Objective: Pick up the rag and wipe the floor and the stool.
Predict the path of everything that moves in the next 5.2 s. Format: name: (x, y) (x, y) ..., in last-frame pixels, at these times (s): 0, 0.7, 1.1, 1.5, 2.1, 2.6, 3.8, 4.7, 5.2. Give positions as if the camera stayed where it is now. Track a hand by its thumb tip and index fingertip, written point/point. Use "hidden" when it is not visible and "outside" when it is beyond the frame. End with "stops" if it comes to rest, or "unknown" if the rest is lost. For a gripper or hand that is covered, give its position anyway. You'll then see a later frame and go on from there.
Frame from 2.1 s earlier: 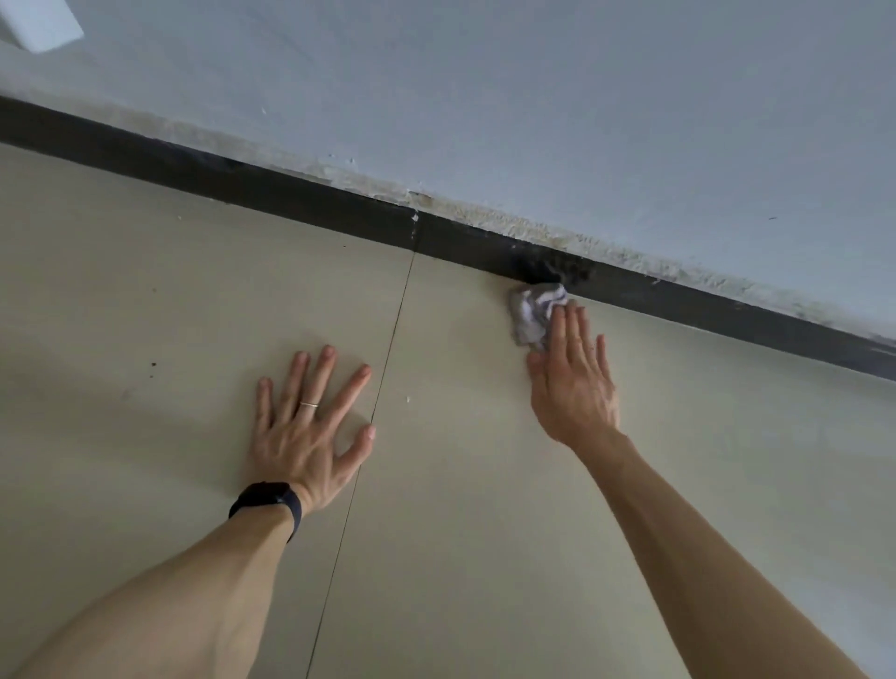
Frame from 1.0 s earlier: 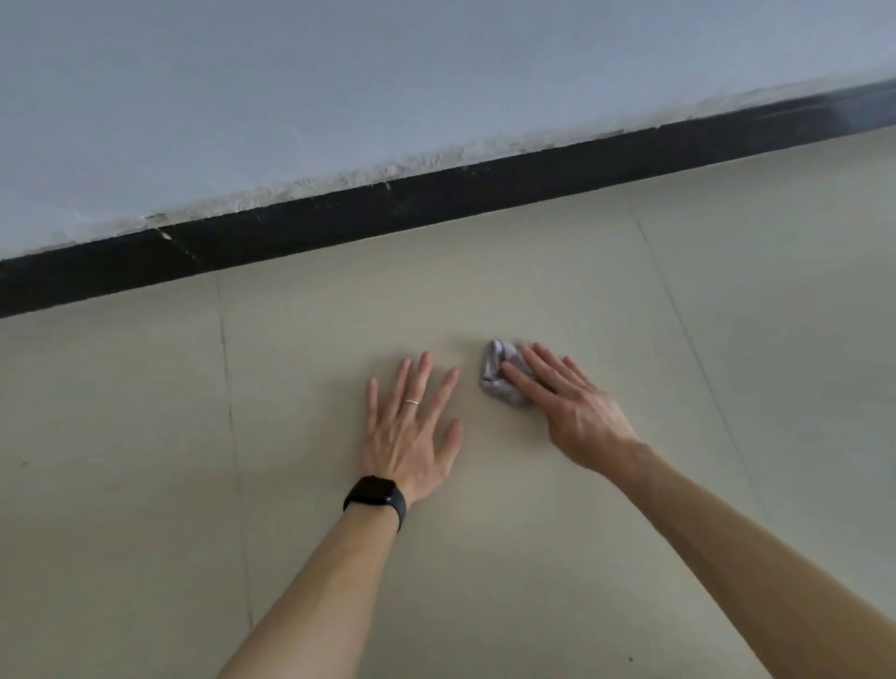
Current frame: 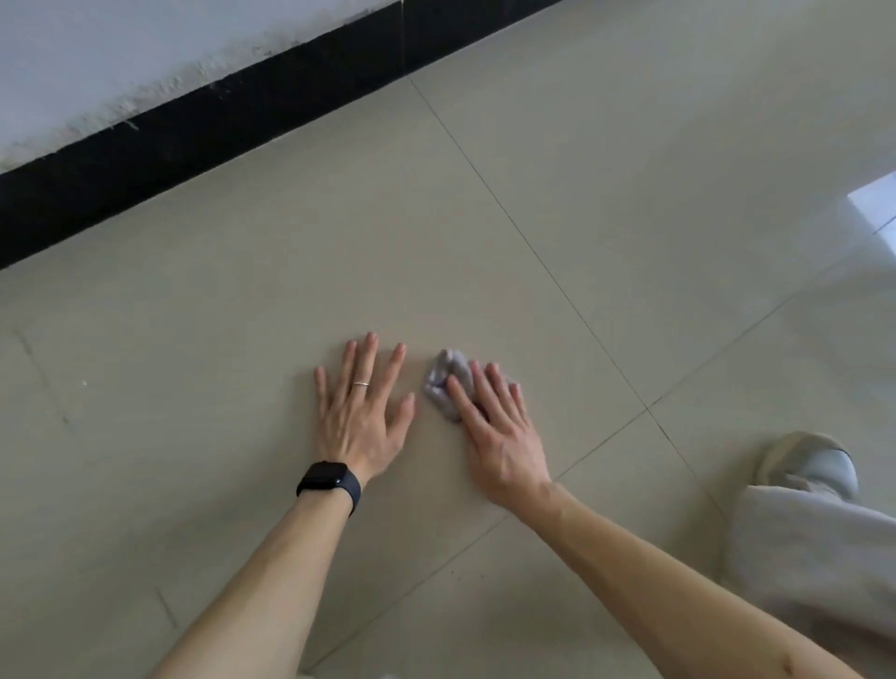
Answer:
small crumpled gray rag: (451, 384) (433, 480) (315, 523) (232, 501) (144, 350) outside outside outside (75, 601)
left hand: (402, 399)/(393, 349) (370, 438)/(365, 391) (260, 510)/(236, 464) (214, 547)/(190, 503) (71, 602)/(3, 586) (73, 598)/outside (75, 599)/(3, 582) outside outside
right hand: (476, 422)/(460, 374) (485, 487)/(440, 459) (375, 519)/(316, 511) (295, 500)/(224, 491) (205, 361)/(139, 323) (51, 388)/outside outside (6, 609)/outside (126, 574)/(66, 578)

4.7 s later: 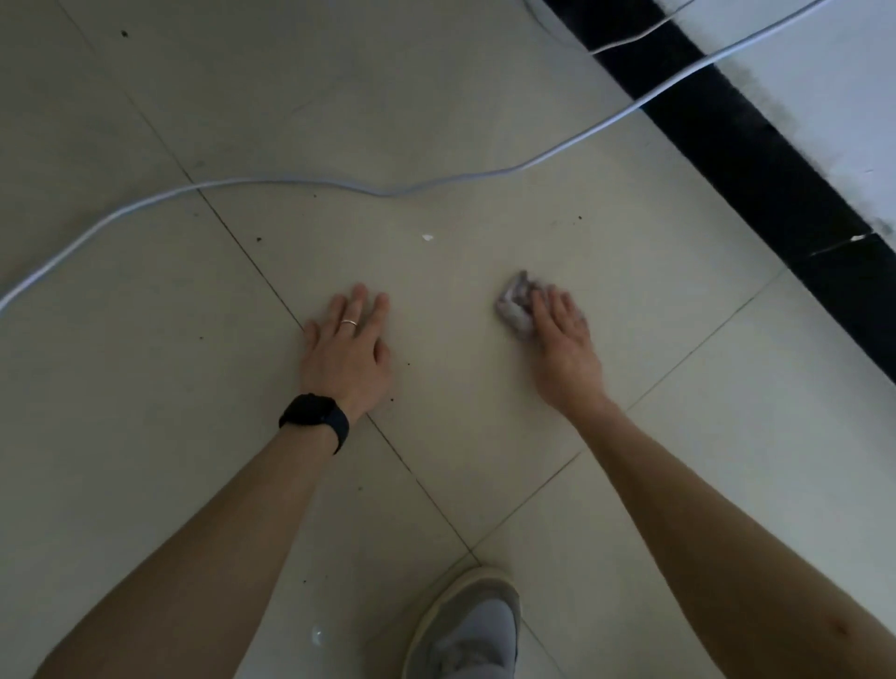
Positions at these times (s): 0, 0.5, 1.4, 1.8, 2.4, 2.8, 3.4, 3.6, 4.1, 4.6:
small crumpled gray rag: (518, 304) (566, 402) (724, 605) (733, 625) (730, 626) outside hidden hidden hidden hidden
left hand: (378, 338)/(380, 291) (417, 362)/(424, 304) (632, 548)/(657, 502) (640, 557)/(654, 502) (642, 557)/(657, 502) (811, 659)/(829, 590) unknown
right hand: (550, 347)/(542, 297) (601, 447)/(581, 390) (737, 664)/(755, 607) (718, 658)/(752, 626) (712, 653)/(739, 620) outside unknown

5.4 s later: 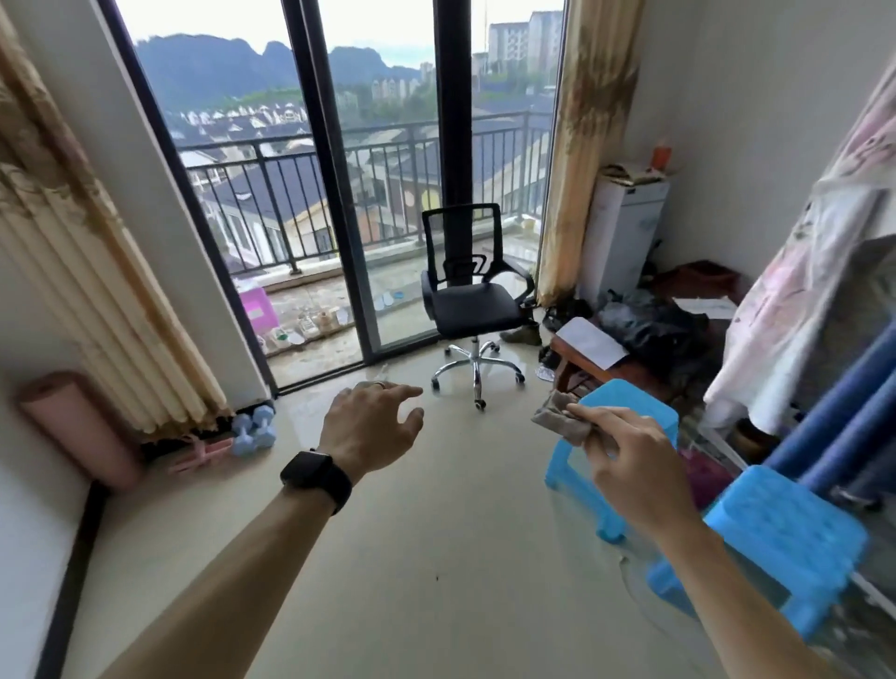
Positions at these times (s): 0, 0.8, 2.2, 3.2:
small crumpled gray rag: (563, 417) (625, 296) (626, 405) (633, 407)
left hand: (422, 407)/(422, 385) (551, 279)/(553, 277) (610, 384)/(614, 388) (618, 406)/(626, 397)
right hand: (587, 436)/(569, 409) (637, 307)/(629, 293) (633, 409)/(630, 407) (629, 415)/(638, 408)

